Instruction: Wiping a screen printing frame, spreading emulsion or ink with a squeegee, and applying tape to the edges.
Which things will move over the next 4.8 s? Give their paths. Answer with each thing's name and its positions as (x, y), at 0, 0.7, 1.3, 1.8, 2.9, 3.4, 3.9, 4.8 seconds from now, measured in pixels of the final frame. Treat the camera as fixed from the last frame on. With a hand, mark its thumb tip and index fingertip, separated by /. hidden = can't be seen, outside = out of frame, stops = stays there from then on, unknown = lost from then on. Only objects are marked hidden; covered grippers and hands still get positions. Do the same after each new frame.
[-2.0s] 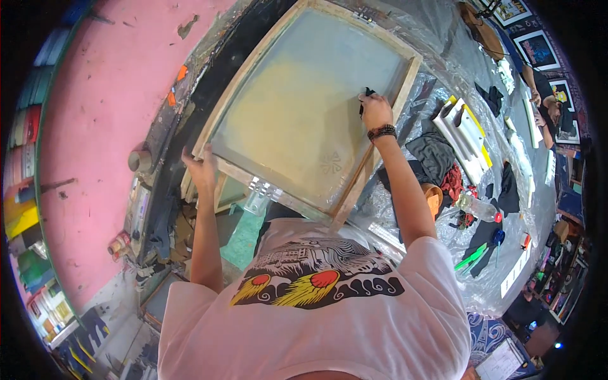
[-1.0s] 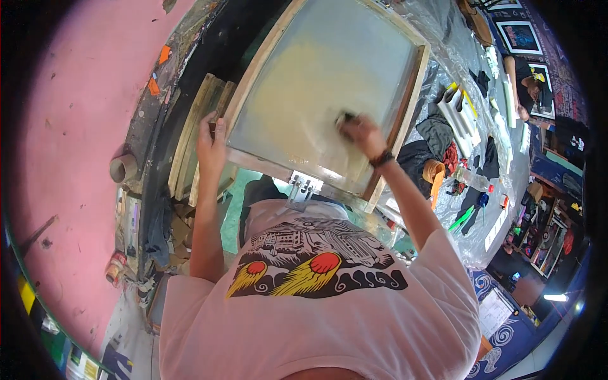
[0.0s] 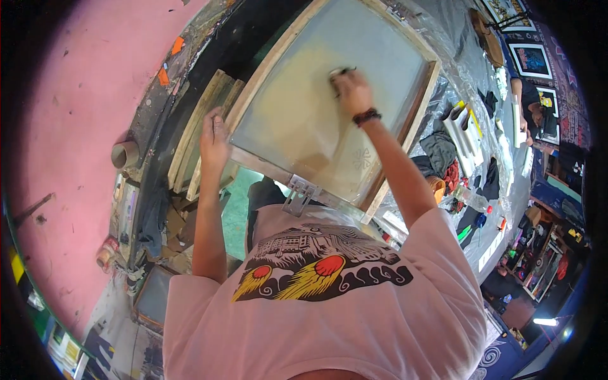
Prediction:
wooden screen printing frame: (331, 103) (329, 98) (332, 95) (327, 95) (335, 96) (337, 99) (359, 97) hidden
small black wiping rag: (339, 79) (287, 98) (320, 35) (278, 74) (312, 156) (355, 175) (350, 175) hidden
left hand: (219, 117)/(221, 110) (217, 120)/(217, 113) (222, 116)/(224, 108) (218, 122)/(221, 114) (216, 121)/(220, 113) (211, 117)/(212, 111) (264, 82)/(264, 61) (537, 283)/(560, 271)
right hand: (338, 85)/(334, 77) (292, 103)/(284, 102) (320, 37)/(316, 34) (276, 87)/(276, 84) (313, 161)/(307, 157) (349, 181)/(351, 175) (348, 175)/(351, 174) (347, 168)/(351, 167)

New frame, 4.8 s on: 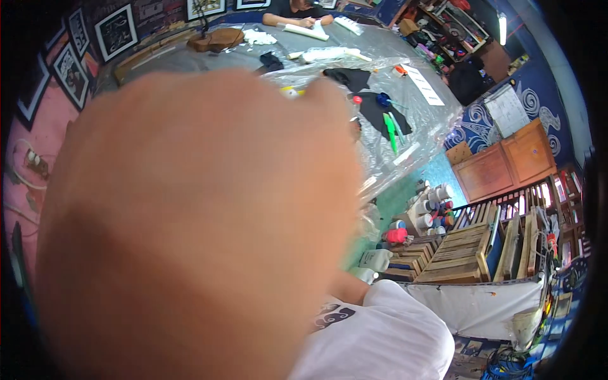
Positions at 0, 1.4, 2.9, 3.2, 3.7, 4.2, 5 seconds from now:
small black wiping rag: hidden (263, 242) (262, 241) (248, 213) (258, 215) (256, 205) (263, 236)
left hand: (266, 186)/(278, 115) (175, 300)/(174, 302) stops
right hand: (262, 241)/(263, 237) (262, 245)/(264, 236) (263, 246)/(264, 240) (254, 212)/(253, 212) (255, 225)/(256, 226) (259, 215)/(260, 217) (266, 252)/(265, 249)

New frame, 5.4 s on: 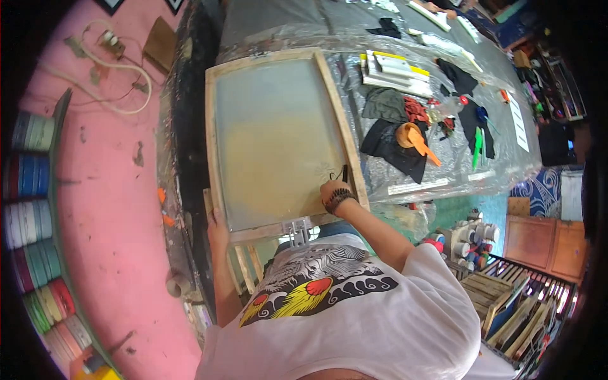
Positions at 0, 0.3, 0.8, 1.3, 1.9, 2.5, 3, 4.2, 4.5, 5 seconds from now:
small black wiping rag: (336, 182) (296, 167) (331, 161) (324, 175) (379, 102) (357, 108) stops
thin black fabric scrap: hidden hidden hidden hidden (338, 172) (329, 166) (355, 104) hidden hidden hidden
left hand: (215, 208)/(213, 208) (215, 209)/(213, 209) (215, 209)/(214, 210) (208, 223)/(207, 222) (239, 260)/(224, 260) (261, 275)/(250, 277) (261, 281)/(252, 282) (215, 229)/(219, 226) (214, 228)/(217, 224) (211, 228)/(215, 223)
right hand: (326, 198)/(326, 194) (302, 170)/(298, 167) (335, 168)/(335, 164) (327, 185)/(327, 185) (377, 103)/(377, 97) (335, 172)/(334, 171) (353, 104)/(351, 99) (234, 228)/(233, 224) stops

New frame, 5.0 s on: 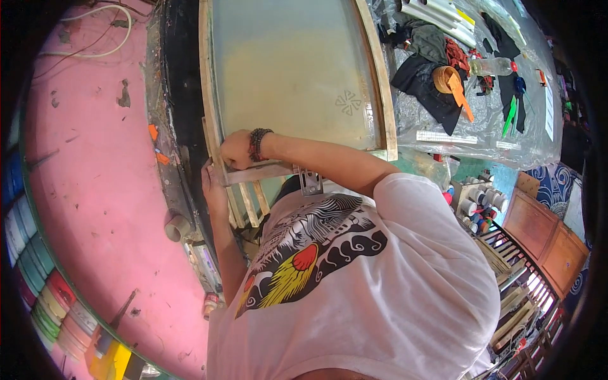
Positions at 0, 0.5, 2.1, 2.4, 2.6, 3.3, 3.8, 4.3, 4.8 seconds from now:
left hand: (209, 166)/(213, 159) (210, 167)/(215, 163) (214, 164)/(219, 159) (214, 163)/(219, 158) (216, 163)/(217, 159) (218, 163)/(221, 158) (218, 162)/(220, 157) (217, 158)/(220, 157) (219, 156)/(224, 155)
right hand: (238, 163)/(238, 161) (237, 164)/(239, 159) (235, 166)/(238, 158) (238, 163)/(238, 158) (240, 160)/(239, 158) (242, 159)/(241, 149) (240, 155)/(245, 149) (242, 159)/(249, 151) (283, 97)/(291, 92)

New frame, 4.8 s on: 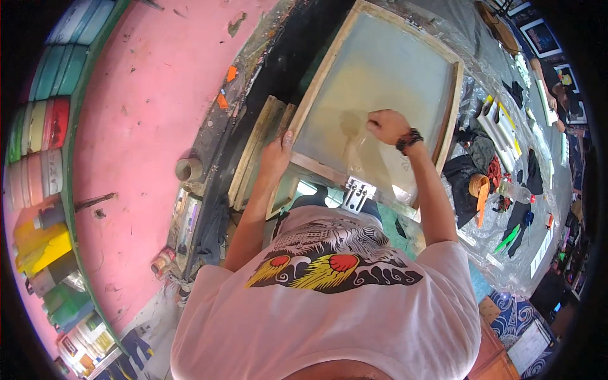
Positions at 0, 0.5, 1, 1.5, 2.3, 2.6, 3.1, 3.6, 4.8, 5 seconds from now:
wooden screen printing frame: (380, 103) (377, 108) (379, 112) (386, 117) (379, 115) (385, 114) (389, 115) (394, 115) (386, 114) (385, 111)
strip of clear tape: (359, 152) (407, 150) (457, 153) (446, 164) (415, 190) (412, 188) (415, 192) (426, 165) (445, 127) (446, 120)
left hand: (289, 133)/(287, 135) (289, 131)/(285, 131) (284, 131)/(278, 132) (402, 190)/(404, 179) (393, 192)/(399, 184) (391, 189)/(395, 184) (407, 177)/(410, 176) (430, 133)/(432, 137) (439, 113)/(440, 118) (443, 109)/(443, 112)
right hand: (370, 125)/(375, 125) (439, 116)/(442, 117) (493, 133)/(493, 131) (491, 155)/(488, 150) (436, 164)/(429, 159) (427, 191)/(430, 167) (413, 212)/(431, 173) (416, 206)/(432, 172) (412, 203)/(423, 183) (413, 192)/(426, 181)

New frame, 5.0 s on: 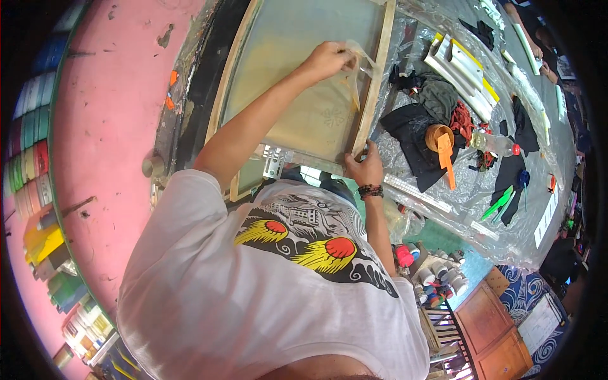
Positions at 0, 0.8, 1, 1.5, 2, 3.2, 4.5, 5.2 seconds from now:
wooden screen printing frame: (299, 76) (309, 71) (303, 69) (303, 71) (298, 76) (299, 67) (306, 62) (310, 50)
strip of clear tape: (362, 66) outside outside outside outside (375, 33) (258, 5) outside
left hand: (353, 54)/(358, 59) outside outside unknown
right hand: (349, 155)/(367, 141) (347, 155)/(366, 141) (347, 151)/(366, 138) (351, 153)/(368, 140) (351, 144)/(376, 133) (379, 40)/(388, 33) (372, 39)/(389, 40) (383, 38)/(405, 33)

